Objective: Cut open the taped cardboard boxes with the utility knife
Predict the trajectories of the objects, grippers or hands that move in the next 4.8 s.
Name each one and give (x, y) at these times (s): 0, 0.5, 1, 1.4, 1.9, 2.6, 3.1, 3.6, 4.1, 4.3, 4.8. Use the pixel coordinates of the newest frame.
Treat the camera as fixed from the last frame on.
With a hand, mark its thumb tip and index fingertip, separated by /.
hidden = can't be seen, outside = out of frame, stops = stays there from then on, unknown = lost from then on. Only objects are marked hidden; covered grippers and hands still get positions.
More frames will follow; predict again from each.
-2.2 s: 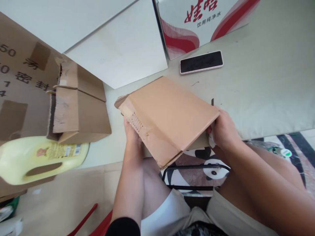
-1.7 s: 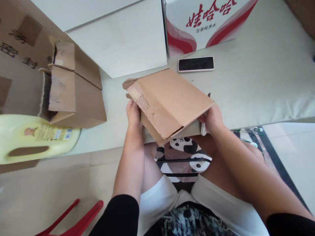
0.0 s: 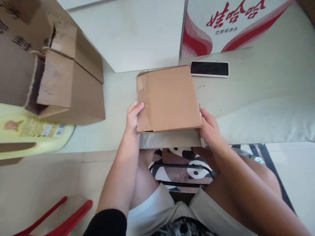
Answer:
utility knife: (201, 127) (202, 140) (201, 141) (204, 129) (203, 127) stops
left hand: (146, 101)/(146, 103) (150, 104)/(153, 104) (150, 104)/(153, 102) (149, 103)/(151, 102) (147, 103)/(150, 101) (147, 103)/(150, 103) stops
right hand: (196, 115)/(194, 119) (197, 116)/(193, 118) (195, 115)/(192, 118) (201, 109)/(197, 115) (196, 115)/(195, 116) stops

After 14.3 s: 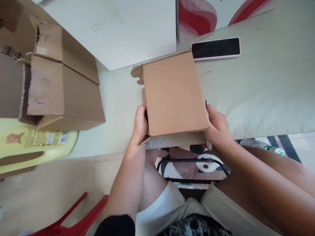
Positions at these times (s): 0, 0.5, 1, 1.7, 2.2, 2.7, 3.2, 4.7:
utility knife: (208, 116) (208, 116) (208, 116) (208, 114) (209, 145) stops

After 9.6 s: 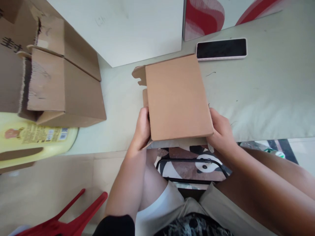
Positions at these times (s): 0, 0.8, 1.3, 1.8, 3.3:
utility knife: (211, 147) (210, 117) (213, 146) (212, 147) (210, 122)
right hand: (201, 120)/(201, 122) (200, 118)/(201, 121) (199, 120)/(198, 120) (198, 118)/(201, 121) (200, 116)/(196, 118)

